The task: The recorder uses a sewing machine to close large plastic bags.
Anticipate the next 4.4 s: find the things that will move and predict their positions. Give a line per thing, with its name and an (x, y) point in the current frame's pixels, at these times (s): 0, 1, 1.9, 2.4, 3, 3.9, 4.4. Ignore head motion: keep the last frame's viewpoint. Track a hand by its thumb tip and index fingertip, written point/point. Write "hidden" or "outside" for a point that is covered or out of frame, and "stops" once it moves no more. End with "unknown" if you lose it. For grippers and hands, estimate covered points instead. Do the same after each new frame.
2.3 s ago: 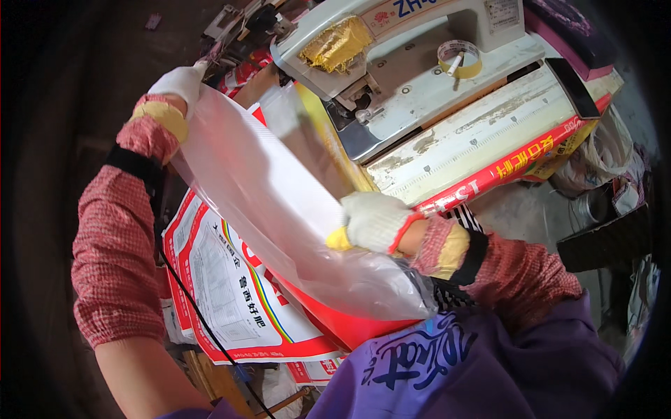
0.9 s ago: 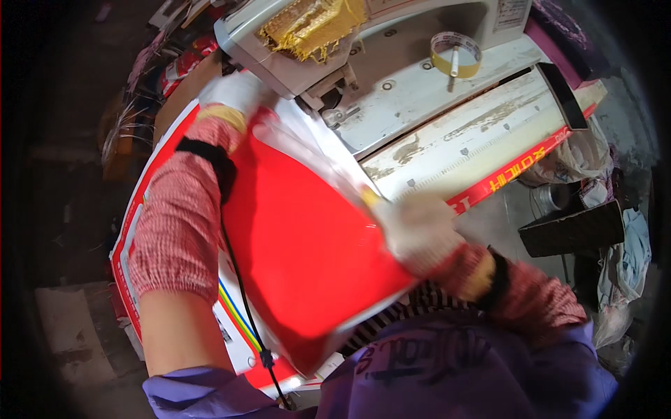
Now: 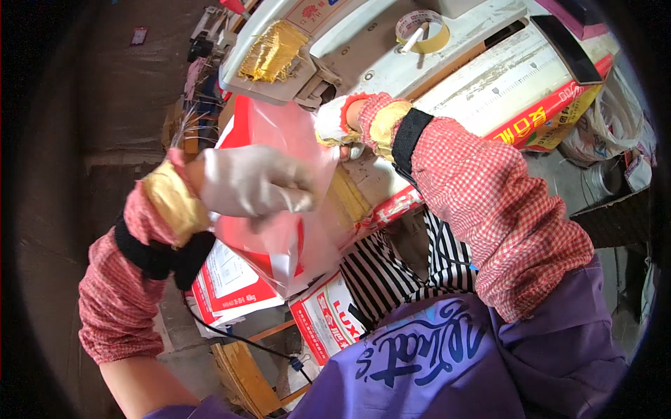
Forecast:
red and white LUXI plastic bag: (267, 215) (253, 206) (240, 185) (246, 194) (229, 198) (232, 178) (199, 162)
left hand: (295, 208)/(293, 212) (375, 315)/(378, 306) (209, 227)/(167, 189) (332, 300)/(335, 283) (330, 307)/(335, 280) (281, 201)/(281, 190) (318, 160)/(317, 156)
right hand: (327, 145)/(334, 152) (336, 184)/(340, 180) (325, 156)/(326, 152) (323, 159)/(332, 153) (331, 176)/(337, 171) (337, 157)/(343, 153) (314, 147)/(311, 142)

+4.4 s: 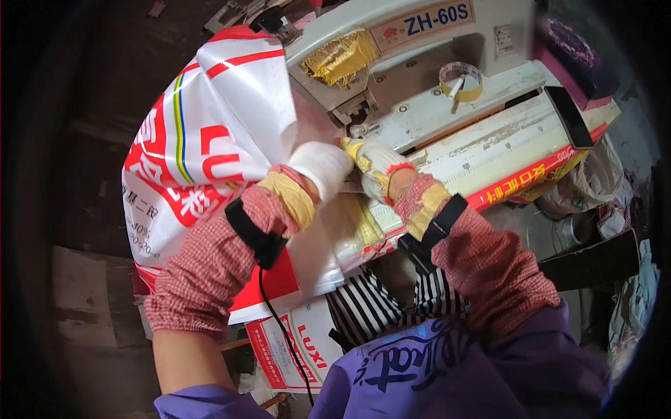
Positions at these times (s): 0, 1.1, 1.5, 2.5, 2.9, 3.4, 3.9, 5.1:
red and white LUXI plastic bag: (215, 147) (205, 280) (269, 356) (309, 346) (288, 368) stops
red and white LUXI plastic bag: (278, 281) (278, 281) (278, 281) (278, 281) (278, 281) (209, 240) (202, 242) (227, 273)
left hand: (335, 178)/(334, 174) (219, 340)/(230, 327) (347, 399)/(349, 395) (341, 383)/(335, 388) (288, 264)/(272, 251) (278, 224)/(280, 220) (213, 239)/(219, 240) (239, 179)/(234, 164)
right hand: (336, 164)/(331, 159) (296, 244)/(281, 231) (294, 310)/(293, 301) (303, 339)/(305, 334) (323, 182)/(320, 186) (291, 221)/(295, 214) (311, 218)/(316, 210) (242, 209)/(243, 212)

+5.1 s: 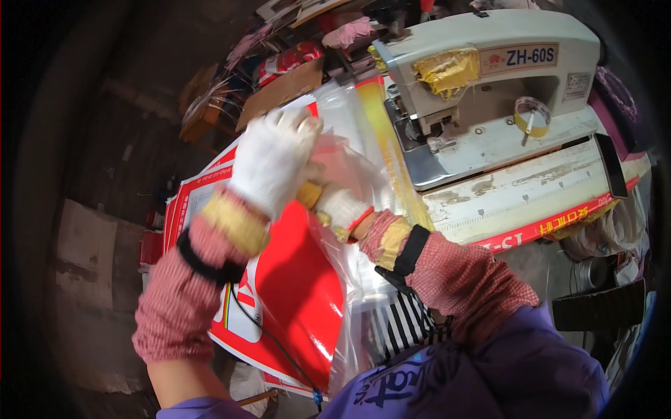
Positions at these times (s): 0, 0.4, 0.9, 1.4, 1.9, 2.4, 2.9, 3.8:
red and white LUXI plastic bag: (278, 267) (270, 280) (267, 243) (293, 256) (282, 264) (344, 274) (349, 274) (332, 241)
left hand: (314, 167)/(312, 150) (312, 123)/(311, 119) (275, 25)/(273, 24) (293, 48)/(285, 48) (267, 53)/(259, 48) (382, 128)/(391, 124) (383, 151)/(387, 151) (437, 144)/(434, 133)
right hand: (301, 199)/(300, 202) (295, 229)/(292, 214) (351, 326)/(333, 314) (430, 234)/(440, 190) (368, 252)/(379, 234) (482, 297)/(481, 286) (484, 305)/(487, 292) (428, 163)/(425, 161)

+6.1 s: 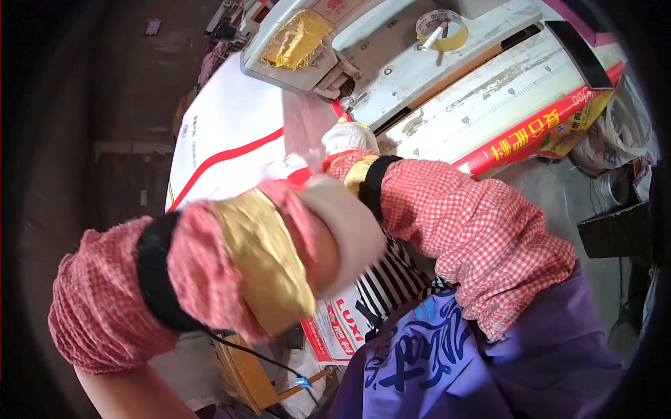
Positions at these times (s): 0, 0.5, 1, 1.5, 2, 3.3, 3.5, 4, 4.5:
red and white LUXI plastic bag: (246, 147) (265, 162) (238, 160) (253, 177) (240, 211) (196, 169) (197, 171) (206, 237) (215, 274)
left hand: (338, 274)/(332, 261) (366, 300)/(361, 295) (339, 272)/(329, 265) (366, 284)/(352, 274) (365, 285)/(367, 278) (304, 119)/(303, 118) (270, 186)/(271, 188) (225, 298)/(229, 288) (274, 293)/(271, 284)
right hand: (365, 122)/(370, 122) (353, 129)/(357, 127) (342, 148)/(343, 148) (347, 205)/(344, 199) (345, 166)/(358, 146) (316, 149)/(316, 123) (316, 157)/(311, 132) (244, 306)/(251, 302) (290, 325)/(296, 309)

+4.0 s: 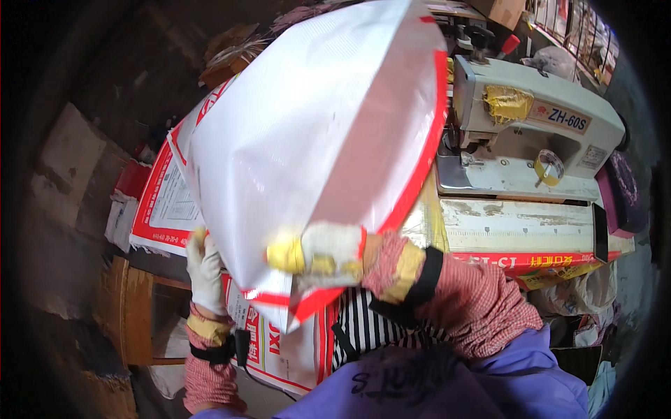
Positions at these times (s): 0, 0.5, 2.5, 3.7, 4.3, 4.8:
red and white LUXI plastic bag: (294, 157) (277, 211) (266, 332) (248, 330) stops
red and white LUXI plastic bag: (173, 199) (173, 199) (173, 199) (173, 199) (266, 175) (268, 171)
left hand: (211, 239)/(216, 229) (260, 266)/(261, 254) (313, 392)/(308, 389) (373, 232)/(362, 220) (359, 219)/(357, 213) (320, 186)/(315, 188)
right hand: (287, 276)/(278, 270) (330, 325)/(330, 306) (352, 277)/(345, 271) (410, 235)/(409, 254) (388, 179)/(391, 197) (372, 202)/(384, 202)

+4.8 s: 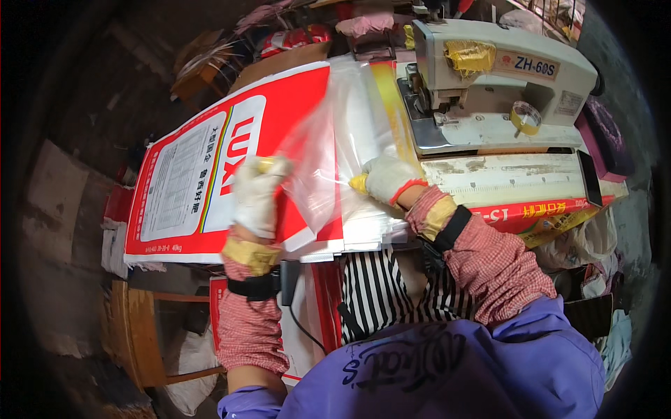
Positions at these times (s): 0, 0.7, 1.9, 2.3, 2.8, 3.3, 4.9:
red and white LUXI plastic bag: (246, 168) (236, 201) (240, 224) (270, 198) (279, 210) (272, 206) (318, 172)
left hand: (294, 166)/(290, 170) (295, 357)/(302, 351) (318, 54)/(314, 55) outside (339, 2)/(329, 2) (340, 6)/outside (365, 22)/(368, 20)
right hand: (350, 177)/(363, 175) (355, 119)/(355, 120) (275, 244)/(267, 237) (374, 246)/(375, 240) (448, 203)/(455, 161) (389, 188)/(382, 180) (417, 132)/(417, 132)

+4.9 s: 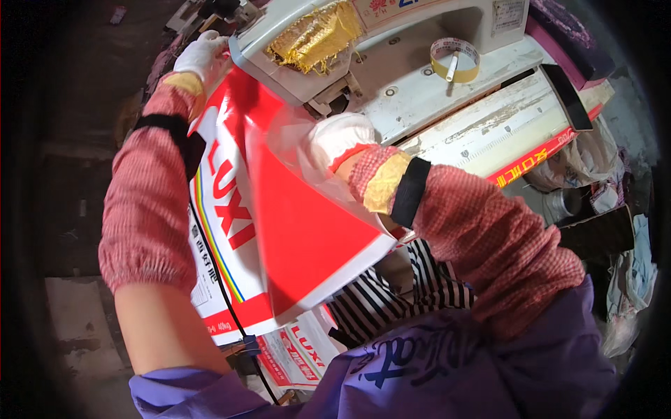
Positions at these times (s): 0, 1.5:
red and white LUXI plastic bag: (267, 204) (224, 207)
left hand: (210, 50)/(214, 43) (344, 356)/(341, 342)
right hand: (317, 151)/(320, 146) (327, 171)/(331, 172)

